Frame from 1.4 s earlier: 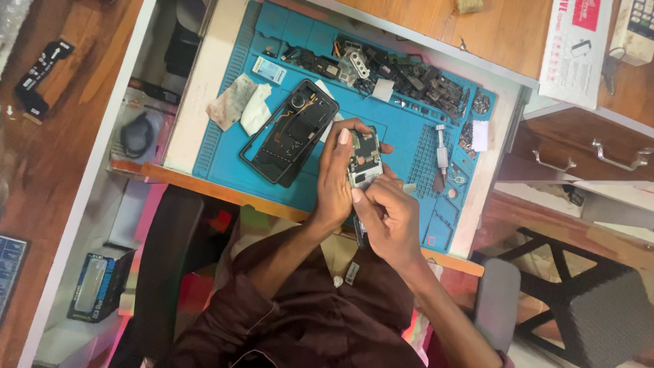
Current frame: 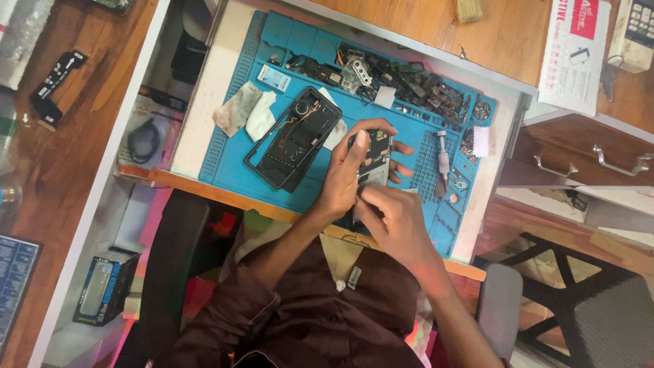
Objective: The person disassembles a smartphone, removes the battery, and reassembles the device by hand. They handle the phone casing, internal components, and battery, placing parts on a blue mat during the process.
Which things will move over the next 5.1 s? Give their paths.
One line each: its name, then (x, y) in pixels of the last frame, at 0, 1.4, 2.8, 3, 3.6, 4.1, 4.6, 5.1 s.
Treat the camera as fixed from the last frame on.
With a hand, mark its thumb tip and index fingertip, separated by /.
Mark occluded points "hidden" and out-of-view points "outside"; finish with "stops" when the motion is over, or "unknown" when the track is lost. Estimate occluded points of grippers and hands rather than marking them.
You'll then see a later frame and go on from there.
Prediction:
smartphone chassis with circuit board: (371, 172) (372, 197) (372, 198) (360, 192) (348, 167) (338, 166) (344, 163) (329, 152)
white and silver phone battery: (371, 184) (371, 204) (372, 204) (389, 218) (399, 177) (385, 174) (386, 175) (416, 165)
left hand: (357, 134)/(390, 130) (380, 147)/(403, 142) (378, 160)/(402, 148) (359, 142)/(391, 134) (342, 107)/(368, 102) (333, 107)/(357, 107) (334, 96)/(367, 98) (311, 89)/(339, 87)
right hand: (356, 203)/(364, 202) (360, 208)/(369, 234) (361, 214)/(372, 239) (379, 225)/(387, 222) (412, 179)/(423, 178) (399, 177)/(393, 171) (403, 178)/(394, 166) (435, 171)/(426, 155)

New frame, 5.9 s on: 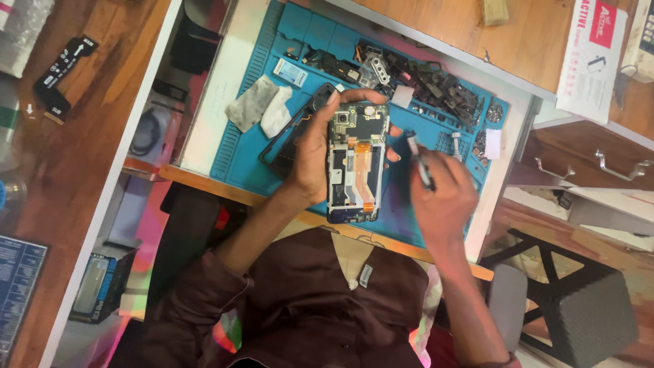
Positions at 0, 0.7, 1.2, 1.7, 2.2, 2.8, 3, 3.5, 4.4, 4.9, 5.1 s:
smartphone chassis with circuit board: (357, 162) (372, 180) (374, 181) (355, 159) (355, 158) (363, 158) (361, 159) (355, 161) (356, 161) (359, 157) (358, 152)
white and silver phone battery: (420, 162) (408, 156) stops
left hand: (332, 93)/(379, 99) (372, 125)/(409, 122) (372, 132)/(416, 130) (317, 93)/(369, 88) (312, 106)/(361, 92) (335, 129)/(381, 122) (325, 126)/(376, 122) (311, 125)/(359, 116) (331, 145)/(377, 128) (334, 139)/(383, 118) (334, 146)/(370, 96)
right hand: (418, 164)/(424, 150) (407, 150)/(409, 134) (406, 146)/(412, 138) (386, 156)/(404, 135) (337, 192)/(366, 161) (352, 185)/(359, 180) (352, 183)/(356, 180) (353, 179)/(360, 183) (346, 188)/(357, 181) (349, 184)/(354, 177) (352, 179)/(357, 176)

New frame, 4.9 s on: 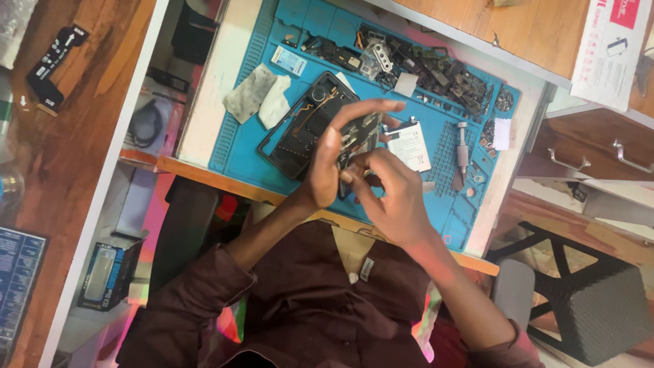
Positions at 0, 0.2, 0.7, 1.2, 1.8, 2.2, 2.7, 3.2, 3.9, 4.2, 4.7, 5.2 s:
smartphone chassis with circuit board: (358, 148) (357, 142) (351, 143) (337, 142) (343, 141) (340, 139) (341, 143) (340, 142) (350, 139) (352, 140) (358, 148) (355, 149)
left hand: (329, 130)/(383, 107) (330, 137)/(369, 84) (318, 128)/(359, 96) (288, 97)/(343, 75) (300, 95)/(352, 78) (296, 94)/(346, 78) (288, 96)/(338, 81) (285, 94)/(337, 81) (333, 98)/(357, 71) (348, 105)/(353, 69) (343, 110)/(363, 71) (348, 111)/(355, 73)
right hand: (348, 176)/(353, 169) (352, 171)/(357, 167) (353, 164)/(356, 171) (365, 160)/(362, 171) (334, 194)/(345, 182) (337, 183)/(344, 183) (344, 182)/(352, 188) (343, 184)/(353, 188) (340, 182)/(349, 181) (348, 173)/(353, 182) (356, 183)/(364, 191) (363, 183)/(372, 193)

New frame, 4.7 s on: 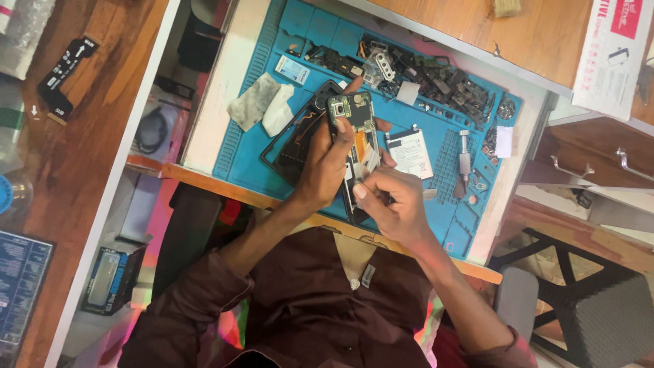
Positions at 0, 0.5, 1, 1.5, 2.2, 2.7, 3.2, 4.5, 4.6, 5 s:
smartphone chassis with circuit board: (358, 153) (355, 155) (354, 154) (343, 144) (344, 140) (341, 139) (340, 138) (352, 145) stops
left hand: (342, 117)/(362, 78) (347, 118)/(355, 81) (345, 118)/(355, 76) (340, 103)/(358, 65) (337, 123)/(355, 85) (356, 146)/(347, 70) (351, 148)/(346, 66) (370, 147)/(362, 75) (369, 153)/(365, 77) (372, 152)/(368, 79)
right hand: (356, 188)/(364, 196) (362, 189)/(372, 198) (366, 193)/(375, 203) (387, 175)/(391, 181) (375, 161)/(366, 159) (379, 162)/(375, 151) (376, 166)/(375, 155) (384, 157)/(394, 130) (381, 160)/(388, 130) (373, 166)/(382, 152)

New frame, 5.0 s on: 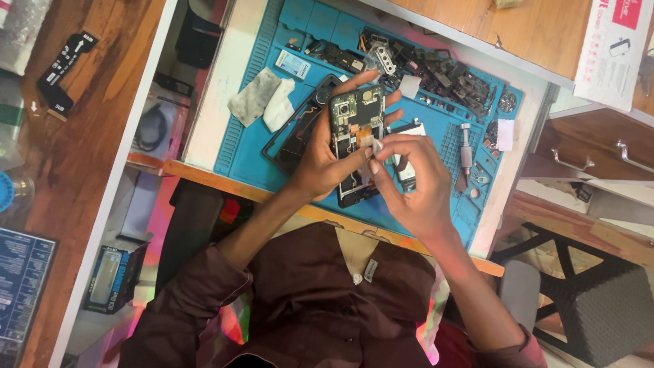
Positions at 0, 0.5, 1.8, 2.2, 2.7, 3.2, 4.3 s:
smartphone chassis with circuit board: (358, 145) (354, 146) (378, 149) (373, 154) (383, 148) (384, 140) (391, 133)
left hand: (374, 149)/(370, 75) (368, 143)/(356, 69) (351, 129)/(365, 121) (349, 131)/(364, 128) (359, 137)/(376, 109) (369, 132)/(372, 117) (374, 180)/(382, 160)
right hand: (375, 162)/(384, 149) (382, 152)/(401, 122) (387, 169)/(396, 141) (384, 171)/(393, 145) (396, 162)/(405, 137) (396, 157)/(405, 133) (401, 154)/(418, 132)

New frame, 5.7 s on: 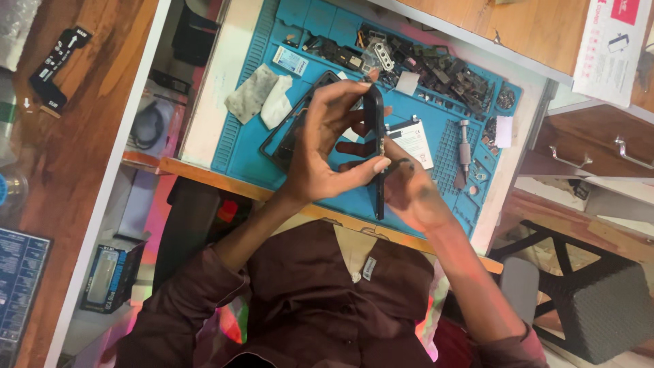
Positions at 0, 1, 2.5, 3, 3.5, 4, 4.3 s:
smartphone chassis with circuit board: (377, 151) (407, 126) (483, 103) (417, 130) stops
silver-backed phone display panel: (370, 146) (361, 116) (362, 123) (353, 117) (358, 127) (362, 145) (364, 154)
left hand: (381, 161)/(361, 90) (353, 126)/(368, 99) (376, 137)/(323, 68) (359, 119)/(324, 63) (366, 125)/(338, 66) (367, 144)/(358, 90) (369, 152)/(363, 97)
right hand: (422, 182)/(362, 134) (379, 164)/(408, 113) (430, 152)/(479, 95) (404, 171)/(437, 121) (403, 173)/(430, 123) (407, 150)/(413, 126) (379, 170)/(382, 151)

